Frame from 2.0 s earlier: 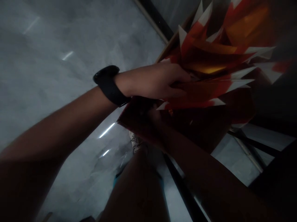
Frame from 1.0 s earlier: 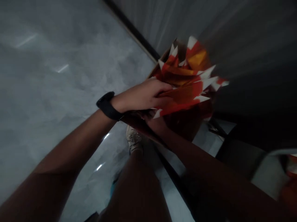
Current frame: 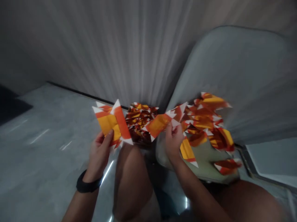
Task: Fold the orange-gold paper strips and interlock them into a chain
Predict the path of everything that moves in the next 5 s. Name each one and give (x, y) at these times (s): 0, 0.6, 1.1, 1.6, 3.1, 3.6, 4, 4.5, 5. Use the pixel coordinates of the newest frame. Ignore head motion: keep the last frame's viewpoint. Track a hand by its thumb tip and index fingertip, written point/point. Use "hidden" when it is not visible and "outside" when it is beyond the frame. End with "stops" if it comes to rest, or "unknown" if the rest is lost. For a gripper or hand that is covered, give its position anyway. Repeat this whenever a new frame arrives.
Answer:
stack of orange-gold paper strips: (112, 124) (177, 147) (202, 166) (207, 174) hidden (184, 152) (181, 147) stops
small bunch of orange-gold paper strips: (161, 123) (197, 156) (234, 189) (228, 184) hidden hidden hidden hidden hidden
folded orange-gold paper piece: (187, 151) (187, 151) (187, 151) (187, 151) (187, 151) (201, 159) (209, 164) (151, 104) (143, 102)
left hand: (113, 131)/(115, 127) (176, 149)/(169, 143) (203, 170)/(194, 159) (198, 165)/(194, 156) unknown

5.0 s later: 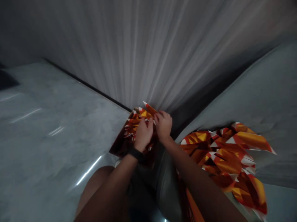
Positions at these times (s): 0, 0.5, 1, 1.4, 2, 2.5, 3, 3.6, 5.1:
folded orange-gold paper piece: (151, 111) (211, 183) outside outside outside outside outside outside (158, 121)
left hand: (152, 119)/(150, 119) (210, 184)/(198, 159) outside outside outside outside outside outside (160, 125)/(155, 129)
right hand: (156, 115)/(155, 114) (233, 213)/(224, 193) outside outside outside outside outside outside unknown

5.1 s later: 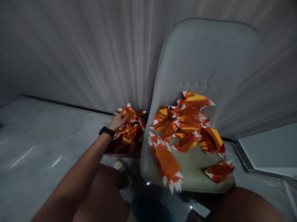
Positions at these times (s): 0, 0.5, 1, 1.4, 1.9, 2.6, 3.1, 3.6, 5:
folded orange-gold paper piece: (220, 171) (220, 171) (220, 171) (220, 171) (218, 146) (216, 117) (224, 112) (216, 121) (218, 121)
left hand: (130, 116)/(127, 121) (136, 111)/(133, 112) unknown

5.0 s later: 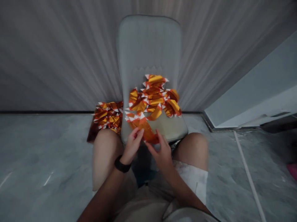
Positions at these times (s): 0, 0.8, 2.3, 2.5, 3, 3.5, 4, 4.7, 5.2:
orange-gold paper strip: (149, 134) (157, 124) (148, 133) (152, 134) (152, 134) (150, 115) stops
left hand: (144, 129)/(146, 129) (157, 125)/(154, 117) (147, 134)/(148, 136) (150, 133)/(151, 137) (150, 129)/(150, 132) (145, 107)/(146, 111) stops
right hand: (149, 141)/(154, 129) (156, 130)/(158, 122) (150, 133)/(150, 133) (153, 131)/(151, 137) (156, 129)/(159, 140) (153, 109)/(157, 117) (151, 107)/(155, 114) (153, 106)/(157, 112) (153, 106)/(157, 113)

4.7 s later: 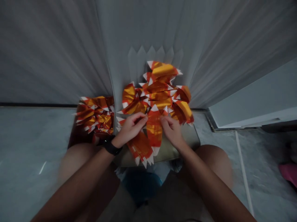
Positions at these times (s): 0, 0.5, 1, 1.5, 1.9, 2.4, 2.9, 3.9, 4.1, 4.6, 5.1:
orange-gold paper strip: (154, 129) (153, 129) (154, 121) (154, 118) (155, 119) (159, 131) (186, 140) stops
orange-gold paper strip: hidden hidden hidden hidden hidden hidden hidden (140, 143) (142, 142) (149, 139) (151, 137)
left hand: (148, 117)/(147, 122) (149, 119)/(147, 124) (149, 122)/(147, 127) (148, 120)/(147, 125) (149, 122)/(148, 127) (155, 137)/(152, 138) (163, 149)/(160, 150) (127, 120)/(130, 123) (125, 120)/(128, 123) (135, 126)/(141, 123) (146, 131)/(150, 125)
right hand: (161, 117)/(166, 127) (160, 117)/(165, 127) (161, 118)/(163, 127) (160, 120)/(162, 129) (162, 122)/(162, 129) (167, 135)/(168, 143) (193, 146)/(191, 153) (139, 151)/(141, 136) (141, 150)/(145, 135) (154, 139)/(150, 135) (148, 141)/(146, 137)

